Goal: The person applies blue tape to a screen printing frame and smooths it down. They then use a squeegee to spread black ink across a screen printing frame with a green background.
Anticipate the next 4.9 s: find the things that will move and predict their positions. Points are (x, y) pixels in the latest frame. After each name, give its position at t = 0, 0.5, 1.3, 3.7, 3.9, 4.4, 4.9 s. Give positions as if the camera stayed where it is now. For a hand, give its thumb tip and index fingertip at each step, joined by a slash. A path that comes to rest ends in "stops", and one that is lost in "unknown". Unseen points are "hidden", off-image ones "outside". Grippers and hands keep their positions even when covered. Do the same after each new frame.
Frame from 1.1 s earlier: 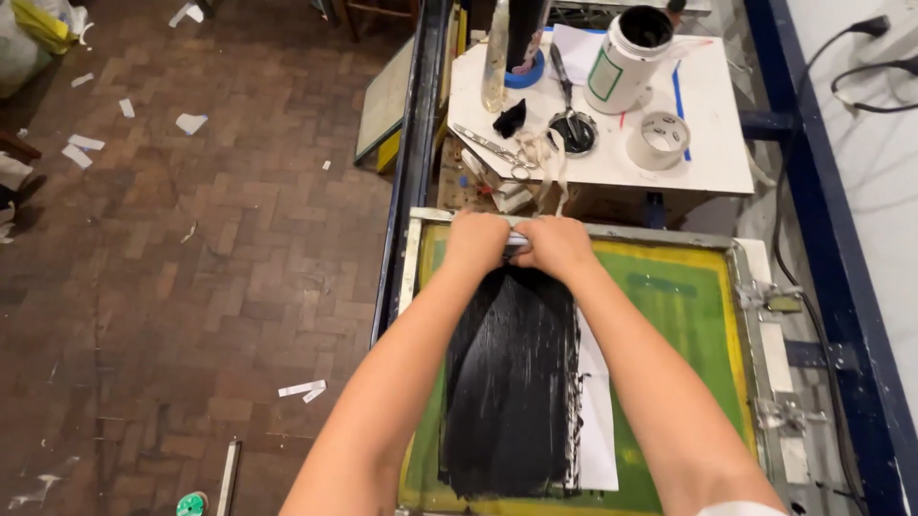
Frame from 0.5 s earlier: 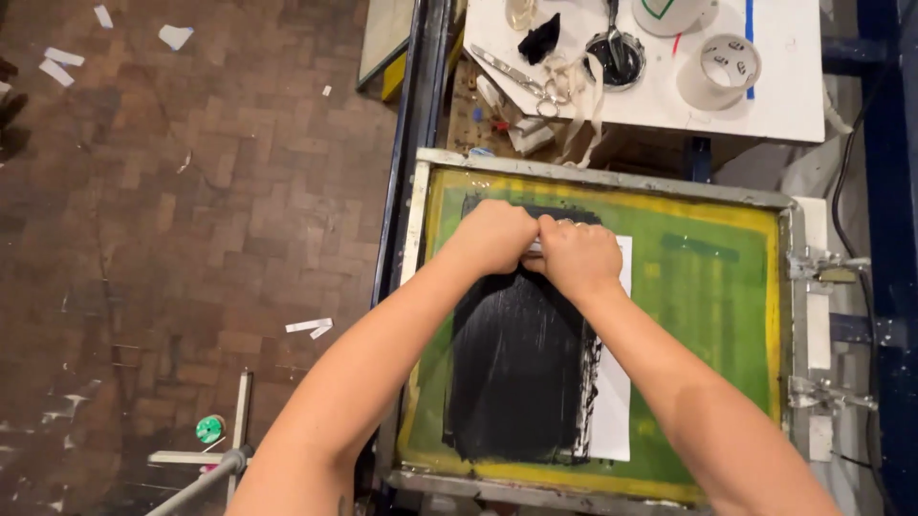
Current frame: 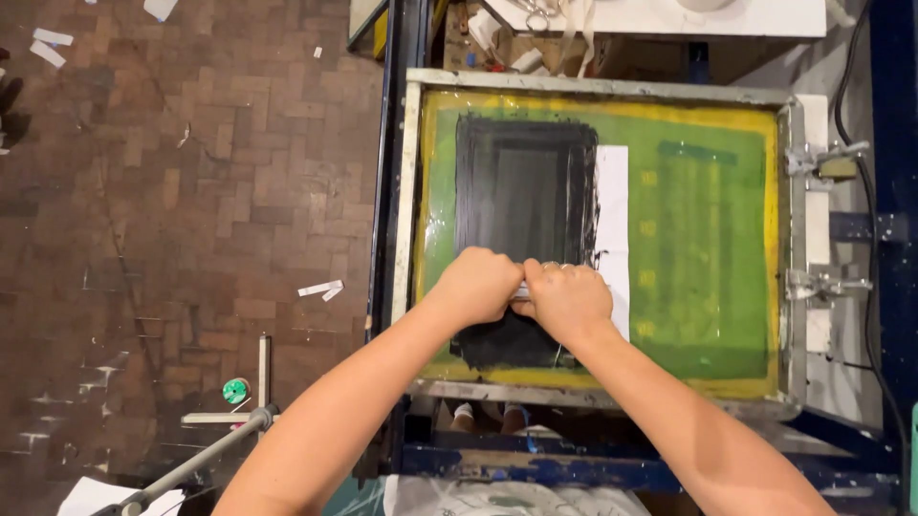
metal-handled squeegee: (522, 294) (526, 323) (530, 123) (525, 116) (521, 201) (505, 343) (668, 301)
green screen printing frame: (600, 241) (600, 241) (600, 241) (584, 236) (587, 224) (587, 226) (584, 237)
left hand: (500, 297)/(501, 290) (505, 327)/(505, 318) (508, 127)/(510, 118) (431, 398)/(450, 374) (451, 402)/(453, 367) (452, 404)/(447, 369) (450, 406)/(445, 368)
right hand: (517, 308)/(540, 283) (517, 339)/(545, 312) (515, 144)/(543, 115) (527, 140)/(570, 118) (524, 223)/(558, 209) (543, 332)/(539, 334) (683, 306)/(708, 302)

